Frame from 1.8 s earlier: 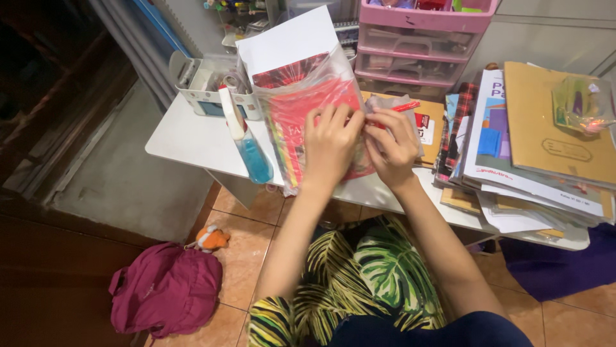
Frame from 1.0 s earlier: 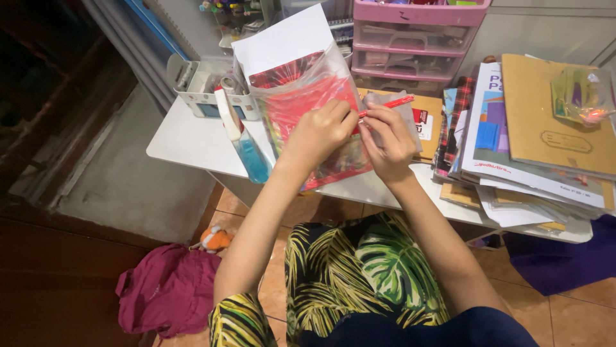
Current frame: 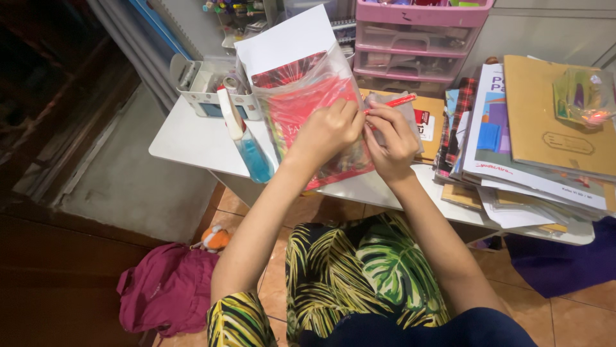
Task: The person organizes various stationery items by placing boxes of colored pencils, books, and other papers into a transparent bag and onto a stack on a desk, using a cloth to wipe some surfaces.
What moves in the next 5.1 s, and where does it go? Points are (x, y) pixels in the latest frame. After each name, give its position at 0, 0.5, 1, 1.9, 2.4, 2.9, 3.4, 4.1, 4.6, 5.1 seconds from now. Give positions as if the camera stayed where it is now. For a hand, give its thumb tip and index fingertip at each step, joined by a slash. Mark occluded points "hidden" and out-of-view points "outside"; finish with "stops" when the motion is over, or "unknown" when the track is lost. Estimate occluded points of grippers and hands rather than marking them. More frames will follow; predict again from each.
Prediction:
red Faber-Castell watercolour pencil box: (365, 125) (364, 125) (363, 124) (357, 123) (357, 124) (359, 124) (358, 130) (331, 135) (333, 142) (337, 145)
grey cloth: (399, 112) (399, 112) (399, 112) (399, 112) (399, 112) (399, 112) (399, 112) (399, 112) (388, 111) (317, 103)
left hand: (348, 121)/(348, 120) (350, 121)/(349, 119) (347, 121)/(349, 118) (344, 120)/(343, 111) (347, 123)/(342, 114) (348, 120)/(341, 116) (324, 157)/(313, 148) (304, 140)/(284, 125) (306, 149)/(281, 126) (317, 150)/(284, 120)
right hand: (365, 122)/(369, 116) (366, 121)/(370, 115) (367, 119)/(370, 112) (363, 117)/(365, 107) (362, 118)/(365, 108) (363, 116)/(370, 109) (368, 136)/(366, 126) (376, 162)/(368, 150) (396, 122)/(420, 103) (356, 132)/(364, 100)

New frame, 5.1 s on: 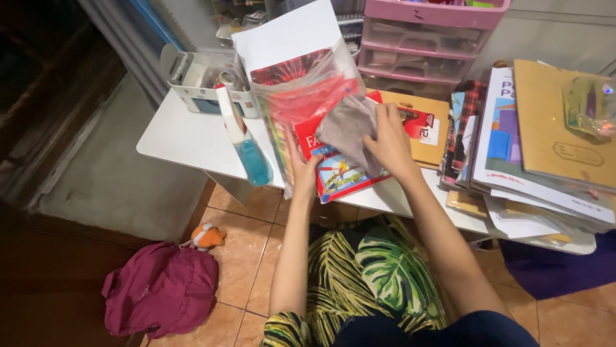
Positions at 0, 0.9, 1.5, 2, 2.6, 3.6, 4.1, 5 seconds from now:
red Faber-Castell watercolour pencil box: (339, 149) (365, 124) stops
grey cloth: (351, 132) (387, 134) (357, 136) (290, 156) (273, 183) (283, 179) (332, 158) (374, 140)
spray bottle of blue liquid: (244, 144) (244, 144) (244, 144) (255, 222) (268, 240) (257, 231) (242, 150) (245, 140)
left hand: (321, 157)/(287, 125) (344, 129)/(314, 112) (264, 138)/(208, 122) (267, 200)/(253, 180) (279, 227)/(266, 210) (262, 215)/(248, 192) (244, 130)/(213, 110) (325, 132)/(326, 129)
right hand: (364, 141)/(374, 108) (393, 135)/(412, 111) (363, 135)/(376, 109) (312, 147)/(319, 124) (299, 165)/(308, 149) (310, 160)/(317, 144) (356, 147)/(367, 133) (362, 167)/(361, 132)

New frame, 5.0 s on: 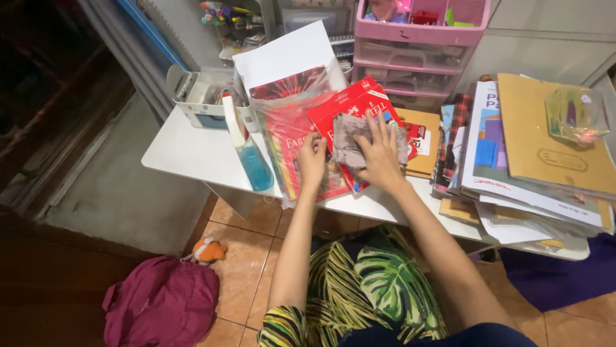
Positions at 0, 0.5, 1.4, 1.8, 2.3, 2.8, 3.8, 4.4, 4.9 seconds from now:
red Faber-Castell watercolour pencil box: (362, 133) (360, 133) (359, 131) (355, 132) (362, 132) (359, 132) (358, 134) (369, 143) (367, 148)
grey cloth: (366, 140) (381, 126) (371, 120) (393, 113) (353, 142) (357, 108) (382, 138) (344, 131) (332, 141)
left hand: (323, 139)/(324, 136) (325, 138)/(324, 141) (324, 137)/(323, 138) (323, 137)/(322, 140) (324, 137)/(322, 141) (322, 139)/(321, 141) (322, 141)/(322, 142) (341, 165)/(330, 144) (332, 169)/(323, 147)
right hand: (358, 171)/(356, 137) (368, 151)/(366, 112) (353, 153)/(350, 123) (370, 141)/(365, 112) (359, 165)/(348, 143) (360, 123)/(354, 102) (372, 171)/(356, 154) (353, 163)/(338, 134) (348, 168)/(334, 142)

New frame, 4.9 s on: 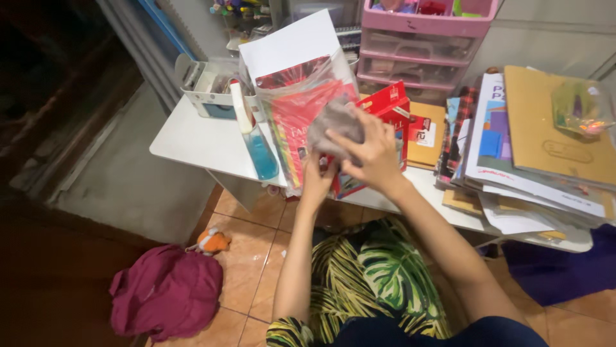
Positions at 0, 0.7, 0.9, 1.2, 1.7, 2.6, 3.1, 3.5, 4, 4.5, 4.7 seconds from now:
red Faber-Castell watercolour pencil box: (371, 141) (338, 144) (344, 138) (369, 129) (344, 154) (344, 144) (348, 149) (350, 155) stops
grey cloth: (337, 131) (412, 129) (416, 120) (411, 112) (372, 126) (342, 159) (338, 165) (350, 141) (334, 149) (338, 144) (326, 138)
left hand: (335, 159)/(327, 138) (311, 157)/(287, 141) (300, 145)/(282, 132) (340, 130)/(322, 117) (322, 152)/(329, 151) (304, 157)/(328, 145) (300, 163)/(321, 151) (316, 163)/(333, 155) (312, 167)/(325, 161) (314, 166)/(328, 168) (312, 164)/(324, 173)
right hand: (352, 158)/(338, 131) (410, 123)/(415, 117) (435, 115)/(416, 107) (400, 133)/(394, 136) (360, 144)/(367, 127) (346, 185)/(347, 163) (344, 197)/(338, 172) (351, 161)/(356, 148) (341, 170)/(346, 155) (340, 166)/(338, 149) (338, 165)/(327, 143)

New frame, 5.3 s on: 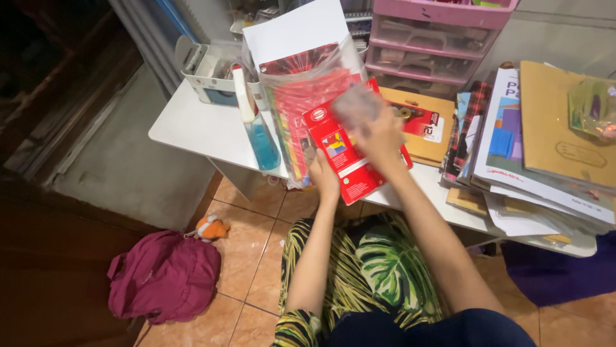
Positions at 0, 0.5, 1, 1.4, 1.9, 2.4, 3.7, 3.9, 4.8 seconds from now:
red Faber-Castell watercolour pencil box: (358, 143) (355, 143) (349, 148) (357, 105) (368, 137) (413, 84) (468, 30) (407, 37) (353, 43)
grey cloth: (357, 109) (374, 135) (427, 113) (434, 138) stops
transparent bag of stationery and papers: (311, 94) (311, 94) (311, 94) (311, 94) (311, 94) (317, 109) (353, 120) (346, 134) (344, 144)
left hand: (319, 152)/(330, 152) (316, 152)/(328, 151) (321, 155)/(327, 151) (363, 171)/(349, 149) (310, 147)/(301, 127) (314, 98)/(289, 65) (354, 156)/(351, 132) (345, 161)/(330, 107) (338, 149)/(338, 138)
right hand: (356, 132)/(353, 113) (372, 159)/(370, 142) (377, 125)/(391, 99) (359, 152)/(365, 124) (403, 128)/(400, 110) (428, 101)/(451, 88) (523, 69)/(592, 31) (439, 64)/(477, 25) (393, 66)/(411, 42)

